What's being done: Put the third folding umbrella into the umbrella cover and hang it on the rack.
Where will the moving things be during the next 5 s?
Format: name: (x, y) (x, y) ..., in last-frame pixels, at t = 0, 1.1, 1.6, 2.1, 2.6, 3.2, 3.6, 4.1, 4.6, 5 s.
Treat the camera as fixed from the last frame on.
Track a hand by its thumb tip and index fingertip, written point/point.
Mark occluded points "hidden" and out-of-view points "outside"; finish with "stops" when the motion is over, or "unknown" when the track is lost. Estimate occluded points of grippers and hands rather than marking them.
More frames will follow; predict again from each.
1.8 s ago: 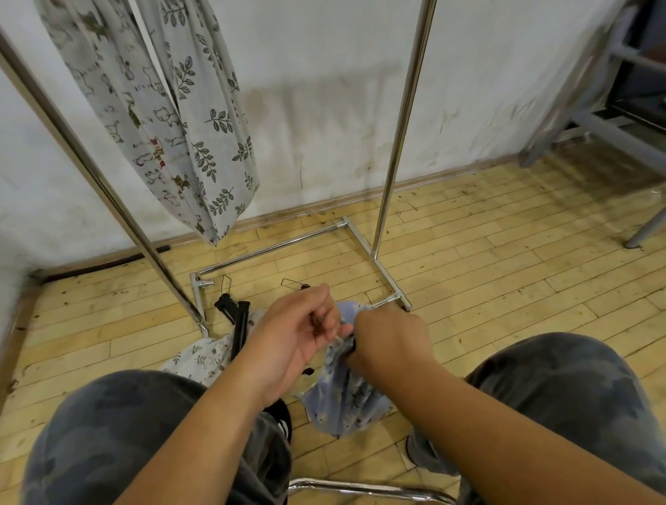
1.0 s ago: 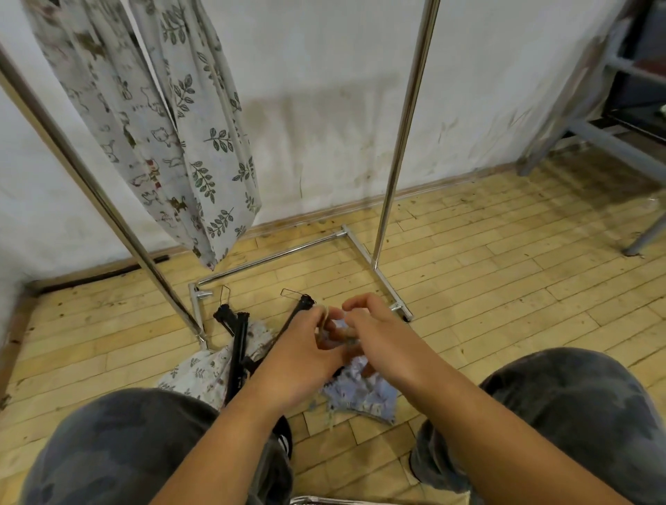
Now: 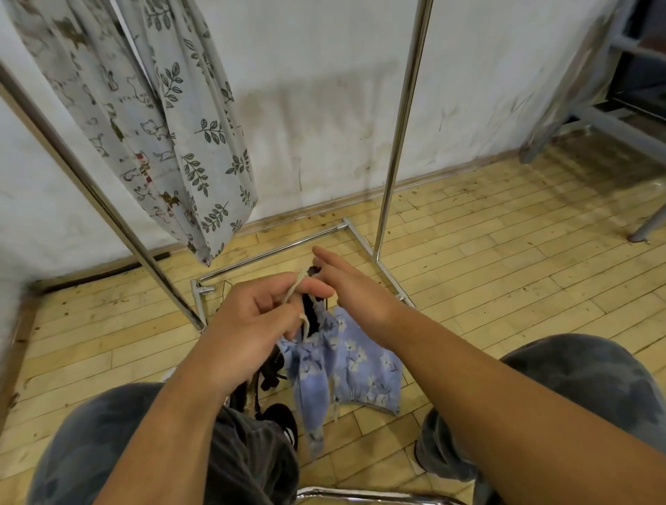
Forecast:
blue floral drawstring cover: (310, 375) (344, 391) (345, 400) (344, 394) (341, 391) (326, 402) (317, 312) (303, 128) (254, 99) (271, 130)
black pump-like folding umbrella: (309, 315) (316, 332) (330, 347) (336, 361) (334, 365) (334, 358) (301, 257) outside outside outside
left hand: (299, 309)/(333, 289) (303, 293)/(306, 291) (329, 302)/(330, 299) (339, 309)/(323, 331) (339, 320)/(340, 350) (340, 285)/(343, 329) (294, 133)/(294, 193) outside outside (262, 115)/(270, 97)
right hand: (312, 273)/(309, 246) (303, 369)/(348, 295) (324, 336)/(314, 332) (324, 323)/(311, 341) (323, 348)/(330, 367) (319, 322)/(323, 351) (289, 220)/(280, 237) outside outside (294, 110)/(289, 123)

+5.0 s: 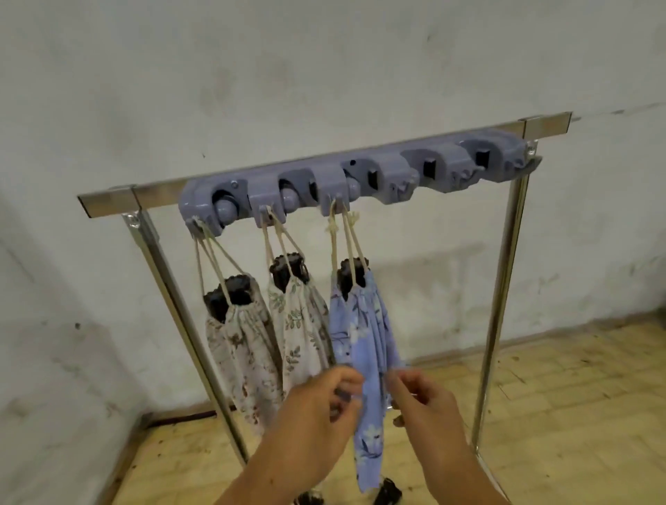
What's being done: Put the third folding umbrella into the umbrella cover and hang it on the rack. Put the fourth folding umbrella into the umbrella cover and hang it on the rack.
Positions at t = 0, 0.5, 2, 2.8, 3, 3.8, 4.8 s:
left hand: (361, 389)/(369, 371) outside outside outside outside outside outside
right hand: (389, 369)/(384, 380) outside outside outside (497, 502)/outside outside outside

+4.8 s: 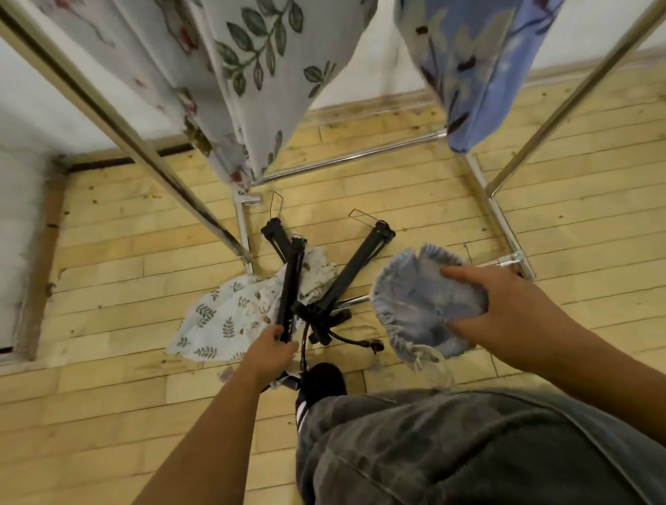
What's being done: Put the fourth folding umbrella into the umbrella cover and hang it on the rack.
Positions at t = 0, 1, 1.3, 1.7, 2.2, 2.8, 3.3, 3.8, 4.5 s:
blue floral drawstring cover: (421, 302) (458, 330) (546, 354) outside outside outside outside outside (661, 409)
black pump-like folding umbrella: (346, 279) (375, 252) (472, 241) hidden hidden hidden hidden hidden hidden
black pump-like folding umbrella: (287, 307) (604, 491) stops
left hand: (297, 342)/(281, 331) (348, 293)/(344, 278) (382, 283)/(382, 246) (427, 315)/(457, 240) (419, 415)/(483, 361) (491, 376)/(550, 310) outside (624, 329)/(536, 284) (601, 315)/(611, 348)
right hand: (444, 323)/(440, 264) (484, 339)/(466, 300) (578, 381)/(555, 289) outside outside outside (664, 360)/(661, 328) outside outside

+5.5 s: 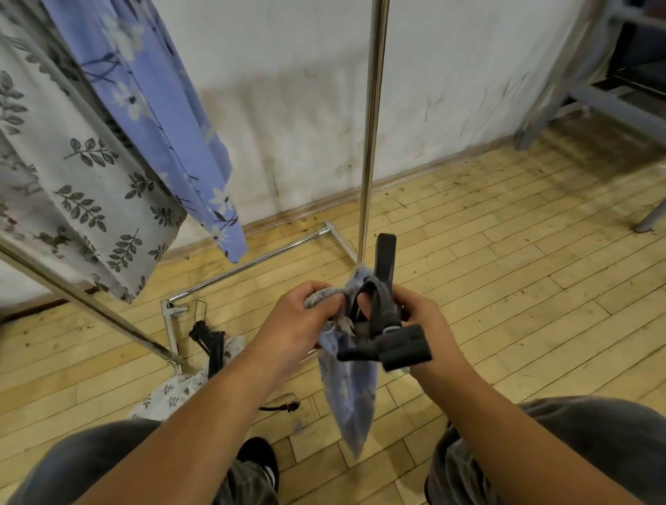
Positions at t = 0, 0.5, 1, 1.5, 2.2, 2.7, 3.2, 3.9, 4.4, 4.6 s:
blue floral drawstring cover: (349, 380) (345, 334) (299, 375) (275, 369) (314, 346) (326, 271) (341, 284) (296, 291) (319, 289) (300, 288)
black pump-like folding umbrella: (377, 307) (388, 283) (389, 287) (400, 313) (370, 398) (381, 409) (384, 411) (390, 410) (383, 386) (378, 385)
left hand: (343, 295)/(344, 296) (321, 315)/(320, 334) (278, 334)/(272, 355) (257, 345)/(250, 369) (297, 278)/(311, 299) (329, 278)/(354, 274) (357, 319)/(377, 322) (356, 295)/(345, 322) (304, 278)/(313, 284) (281, 247)/(293, 242)
right hand: (355, 298)/(355, 299) (396, 269)/(391, 274) (437, 253)/(408, 247) (467, 242)/(424, 247) (346, 310)/(332, 333) (318, 321)/(323, 340) (343, 330)/(341, 323) (328, 316)/(319, 342) (341, 293)/(331, 287) (329, 313)/(326, 286)

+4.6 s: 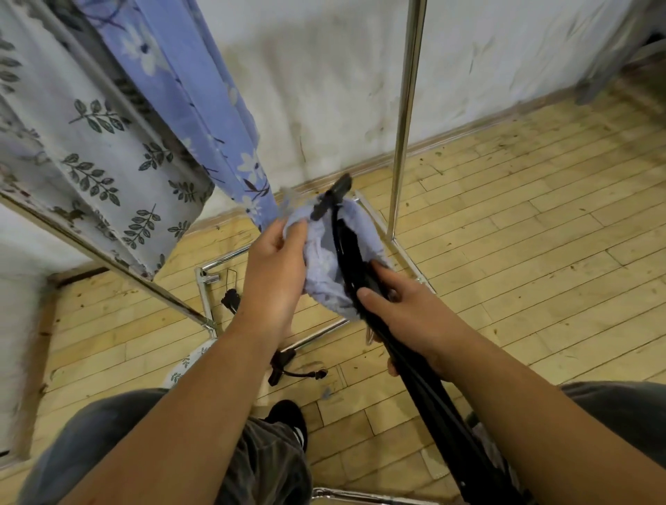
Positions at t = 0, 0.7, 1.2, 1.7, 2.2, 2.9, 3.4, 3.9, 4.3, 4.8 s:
blue floral drawstring cover: (328, 260) (330, 274) (347, 264) (326, 253) (351, 301) (358, 288) (352, 287) (362, 291) (360, 291) (374, 296)
black pump-like folding umbrella: (411, 364) (416, 377) (414, 372) (420, 340) (336, 350) (354, 333) (348, 347) (366, 330) (367, 327) (353, 326)
left hand: (308, 215)/(320, 211) (328, 202)/(334, 237) (344, 256)/(350, 240) (363, 262)/(373, 254) (330, 258)/(343, 256) (314, 273)/(321, 274) (321, 252)/(338, 268) (317, 264)/(319, 255) (317, 258)/(328, 250) (384, 272)/(379, 248)
right hand: (359, 287)/(355, 259) (354, 299)/(360, 258) (365, 311)/(366, 284) (378, 284)/(367, 288) (386, 285)/(372, 274) (412, 273)/(411, 239) (408, 256)/(402, 249) (423, 255)/(424, 263) (413, 256)/(411, 256) (389, 246)/(363, 224)

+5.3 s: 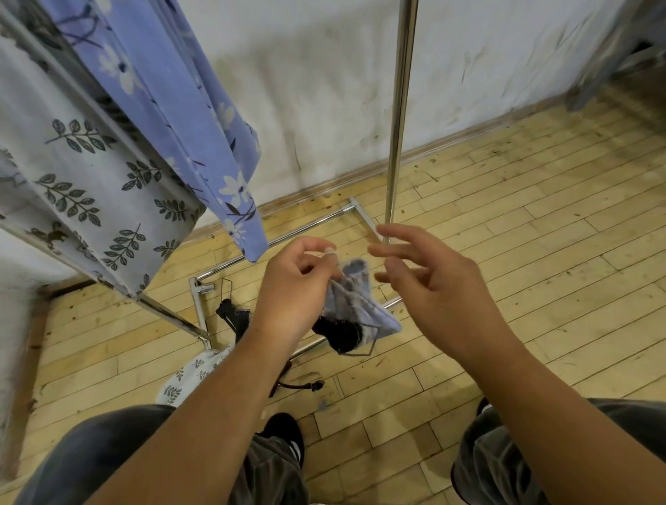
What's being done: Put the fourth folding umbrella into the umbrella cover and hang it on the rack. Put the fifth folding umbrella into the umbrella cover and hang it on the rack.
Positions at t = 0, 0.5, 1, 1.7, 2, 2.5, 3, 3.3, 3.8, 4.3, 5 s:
blue floral drawstring cover: (359, 302) (337, 319) (318, 287) (263, 196) (340, 67) (275, 48) (248, 44) stops
black pump-like folding umbrella: (341, 333) (360, 313) (358, 306) outside outside outside hidden hidden hidden hidden hidden
black pump-like folding umbrella: (243, 339) (243, 339) (243, 339) (243, 339) (243, 339) (243, 339) (243, 339) (243, 339) (240, 345) (221, 321) (270, 331)
white animal-print drawstring cover: (257, 337) (257, 337) (257, 337) (257, 337) (257, 337) (257, 337) (257, 337) (257, 337) (257, 337) (252, 334) (349, 334)
left hand: (339, 251)/(343, 245) (362, 259)/(371, 249) (368, 268)/(383, 248) unknown
right hand: (388, 260)/(377, 228) (336, 334)/(352, 239) (326, 300)/(348, 304) outside unknown

